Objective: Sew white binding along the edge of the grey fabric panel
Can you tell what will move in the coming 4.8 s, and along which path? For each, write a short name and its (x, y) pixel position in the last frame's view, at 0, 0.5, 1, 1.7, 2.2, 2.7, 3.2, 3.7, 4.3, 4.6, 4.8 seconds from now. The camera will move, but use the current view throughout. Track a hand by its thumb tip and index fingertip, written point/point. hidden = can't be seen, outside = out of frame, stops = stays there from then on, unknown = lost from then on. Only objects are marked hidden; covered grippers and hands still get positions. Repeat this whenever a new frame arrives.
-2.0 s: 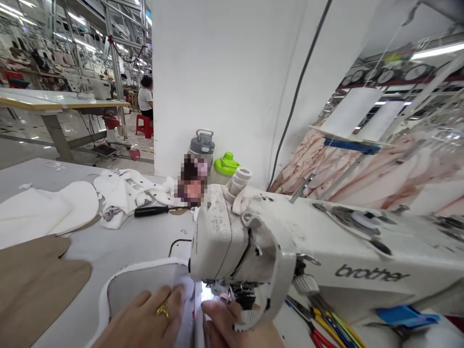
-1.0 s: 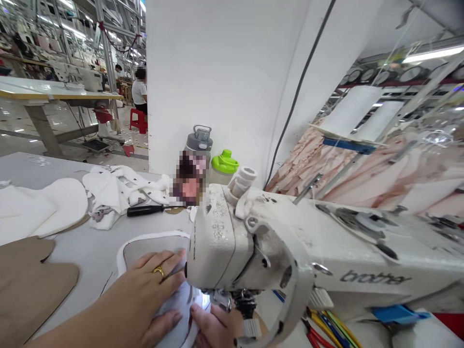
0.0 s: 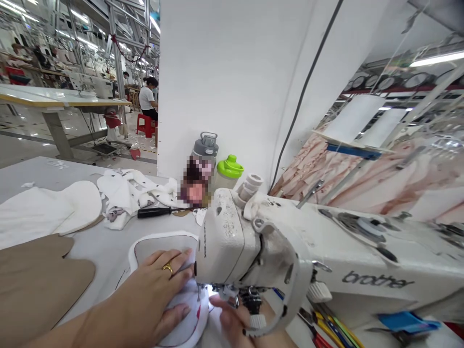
grey fabric panel with white binding: (168, 286) (168, 285) (163, 274) (148, 282) (137, 300) (147, 302) (146, 301) (151, 294) (155, 274) (152, 270) (147, 274)
left hand: (183, 302)/(195, 275) (173, 313)/(194, 328) (171, 302)/(196, 304) (174, 312)/(193, 298) (179, 315)/(193, 298) (161, 345)/(190, 305) (175, 330)/(188, 292) (178, 326)/(193, 304) (181, 302)/(197, 308) (177, 289)/(191, 297) (183, 287)/(190, 297)
right hand: (220, 313)/(216, 320) (207, 335)/(198, 310) (206, 323)/(197, 305) (209, 324)/(198, 313) (208, 329)/(200, 315) (203, 327)/(200, 310) (207, 333)/(206, 325) (210, 334)/(206, 323) (209, 335)/(200, 325) (211, 329)/(202, 307) (210, 326)/(202, 308)

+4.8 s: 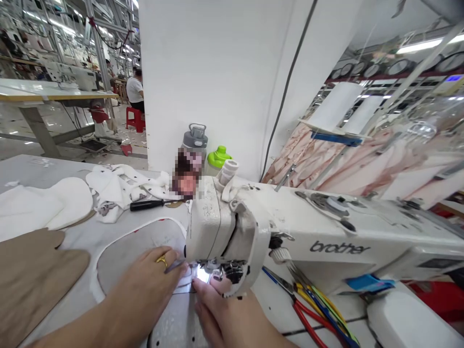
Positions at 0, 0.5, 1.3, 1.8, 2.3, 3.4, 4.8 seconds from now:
grey fabric panel with white binding: (141, 263) (135, 280) (147, 296) (149, 303) (155, 293) (163, 293) (166, 283)
left hand: (176, 272)/(183, 280) (170, 290)/(186, 285) (152, 309)/(182, 293) (174, 317)/(187, 295) (175, 304)/(184, 288) (182, 298)/(183, 299) (161, 330)/(184, 285)
right hand: (202, 303)/(195, 289) (202, 301)/(197, 291) (200, 305)/(194, 298) (199, 305)/(202, 310) (207, 281)/(208, 294) (213, 288)/(207, 289) (204, 310)/(198, 290)

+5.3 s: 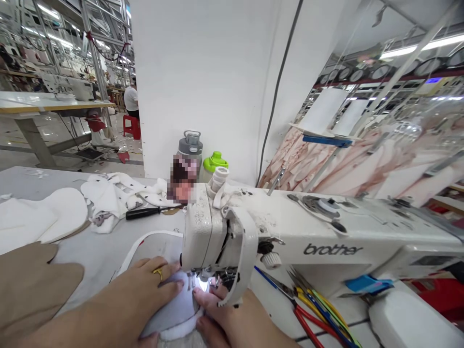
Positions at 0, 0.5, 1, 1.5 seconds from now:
grey fabric panel with white binding: (163, 286) (163, 276) (159, 265) (162, 259)
left hand: (144, 334)/(183, 289) (141, 317)/(185, 291) unknown

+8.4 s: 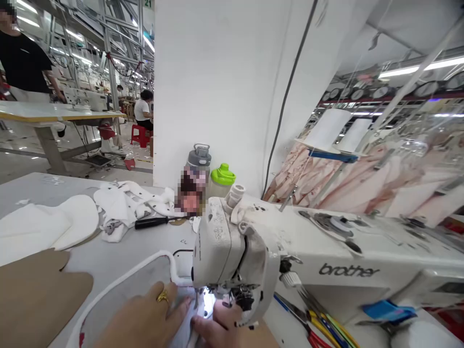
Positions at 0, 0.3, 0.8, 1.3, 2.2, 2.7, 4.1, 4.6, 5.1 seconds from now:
grey fabric panel with white binding: (141, 309) (142, 313) (142, 315) (147, 309) (154, 301) (155, 289) (146, 303) (145, 308) (143, 313)
left hand: (154, 344)/(184, 308) outside/(185, 320) outside/(191, 312) (182, 335)/(192, 302) (168, 338)/(193, 314) (170, 310)/(193, 297) unknown
right hand: (200, 337)/(200, 318) (200, 341)/(197, 325) (206, 334)/(200, 320) (201, 333)/(202, 322) (202, 344)/(202, 330) (205, 346)/(197, 320) (202, 337)/(200, 321) (203, 339)/(199, 321) (207, 337)/(202, 325)

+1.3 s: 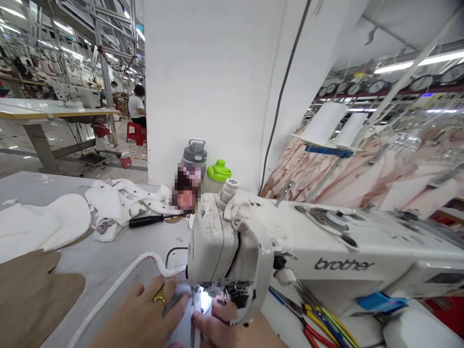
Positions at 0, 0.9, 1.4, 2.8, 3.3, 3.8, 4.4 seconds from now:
grey fabric panel with white binding: (141, 309) (149, 300) (150, 288) (140, 303) (139, 308) (137, 314) (146, 319)
left hand: (177, 334)/(188, 301) (163, 338)/(188, 313) (165, 310)/(189, 296) unknown
right hand: (198, 331)/(198, 320) (198, 342)/(198, 328) (201, 344)/(193, 319) (198, 336)/(196, 319) (199, 337)/(195, 319) (203, 336)/(198, 323) (202, 342)/(196, 326)

